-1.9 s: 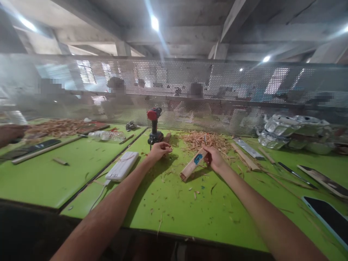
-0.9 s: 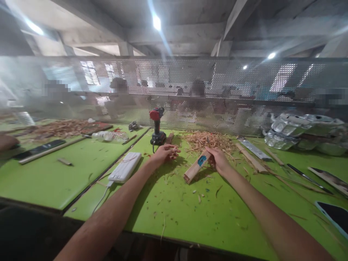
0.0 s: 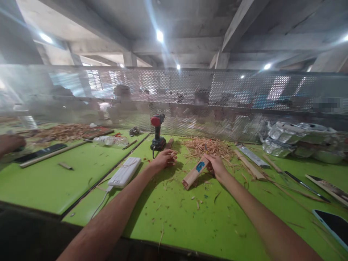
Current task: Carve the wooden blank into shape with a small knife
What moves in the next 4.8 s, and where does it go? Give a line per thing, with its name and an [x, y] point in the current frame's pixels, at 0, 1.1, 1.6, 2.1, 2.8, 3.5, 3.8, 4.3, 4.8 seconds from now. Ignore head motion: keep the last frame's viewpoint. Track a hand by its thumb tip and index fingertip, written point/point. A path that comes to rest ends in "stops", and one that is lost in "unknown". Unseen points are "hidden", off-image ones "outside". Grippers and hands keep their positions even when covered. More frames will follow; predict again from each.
wooden blank with blue patch: [196, 173] [193, 173] [194, 166] [189, 161] [182, 153] [183, 153] stops
small carving knife: hidden hidden [209, 144] [204, 150] [190, 159] [192, 158] [191, 158] [195, 157] [195, 157]
left hand: [175, 155]/[175, 153] [179, 157]/[181, 152] [194, 171]/[197, 167] unknown
right hand: [203, 153]/[207, 160] [200, 153]/[204, 160] [203, 146]/[207, 155] [203, 149]/[203, 155] [190, 160]/[187, 160] [195, 160]/[191, 157] [194, 160]/[189, 157] [199, 158]/[194, 156] [199, 158]/[195, 156]

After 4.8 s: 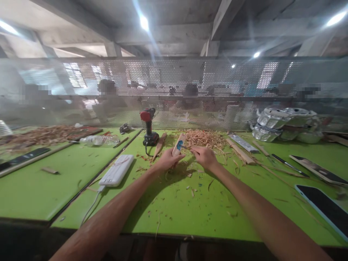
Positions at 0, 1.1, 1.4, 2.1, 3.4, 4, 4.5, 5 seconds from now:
right hand: [193, 150]/[189, 148] [193, 149]/[190, 148] [190, 151]/[188, 150] [191, 150]/[187, 149] [189, 151]/[186, 150] [186, 154]/[183, 154] [188, 153]/[185, 152] [185, 154]/[182, 153]

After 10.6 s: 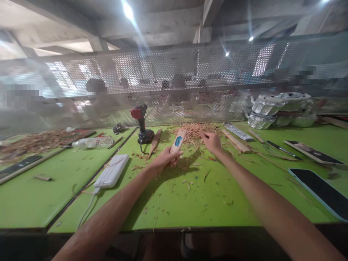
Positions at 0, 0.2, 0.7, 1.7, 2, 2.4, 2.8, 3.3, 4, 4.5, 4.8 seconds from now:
wooden blank with blue patch: [177, 145] [175, 143] [168, 141] [167, 142] [167, 141] [170, 143] [170, 144] [172, 144] [175, 145] [178, 147] [175, 145]
small carving knife: [202, 132] [193, 135] [188, 141] [185, 141] [185, 142] [186, 142] [186, 141] [188, 140] [188, 139] [208, 125] [201, 131]
left hand: [185, 153]/[179, 153] [183, 150]/[177, 152] [178, 145]/[175, 145] [178, 146]/[174, 147] [177, 146]/[176, 147] [178, 150]/[177, 146] [178, 151]/[177, 147] [178, 153]/[178, 149] [182, 154]/[177, 153] [184, 160]/[178, 156] [181, 150]/[177, 151]
right hand: [200, 133]/[199, 134] [193, 134]/[193, 143] [187, 139]/[188, 148] [184, 140]/[185, 150] [184, 140]/[185, 150] [184, 140]/[185, 149] [186, 139]/[186, 148] [186, 138]/[187, 147] [186, 140]/[186, 141] [207, 127]/[207, 129] [198, 130]/[199, 136]

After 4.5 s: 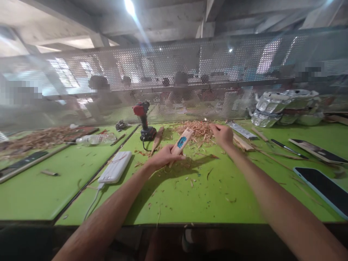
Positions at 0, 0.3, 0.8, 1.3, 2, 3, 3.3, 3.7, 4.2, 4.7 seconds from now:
small carving knife: [210, 123] [203, 130] [201, 137] [191, 136] [189, 136] [200, 129] [194, 130] [191, 136] [197, 133] [190, 136]
left hand: [186, 158]/[180, 154] [183, 148]/[179, 149] [179, 146]/[179, 140] [183, 148]/[177, 148] [189, 150]/[179, 149] [192, 151]/[180, 149] [187, 148]/[178, 149] stops
right hand: [210, 126]/[209, 127] [201, 129]/[201, 134] [196, 136]/[199, 142] [189, 137]/[187, 138] [189, 136]/[189, 138] [200, 131]/[199, 131] [194, 130]/[191, 130] [190, 137]/[187, 136] [193, 134]/[191, 133] [191, 137]/[188, 135]

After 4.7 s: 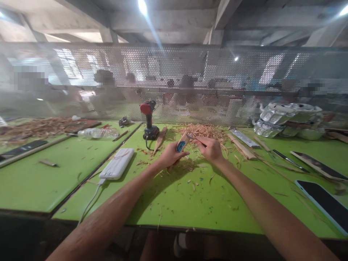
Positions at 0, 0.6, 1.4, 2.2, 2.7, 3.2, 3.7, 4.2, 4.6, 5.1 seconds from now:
wooden blank with blue patch: [179, 148] [181, 149] [179, 149] [178, 149] [186, 159] [178, 150] [179, 151] [182, 151] [178, 152] [181, 153]
small carving knife: [195, 138] [214, 136] [193, 140] [192, 142] [211, 128] [189, 141] [194, 140] [194, 140] [194, 140] [203, 135]
left hand: [190, 153]/[182, 151] [191, 156]/[181, 153] [190, 155]/[181, 152] [187, 153]/[179, 154] [191, 171]/[187, 163] [189, 156]/[181, 153] [190, 156]/[180, 154] [191, 161]/[182, 156] [190, 158]/[180, 156] [192, 162]/[182, 158]
right hand: [196, 140]/[192, 138] [210, 134]/[210, 137] [194, 141]/[192, 141] [190, 142]/[188, 143] [210, 130]/[208, 129] [190, 142]/[187, 141] [195, 140]/[193, 138] unknown

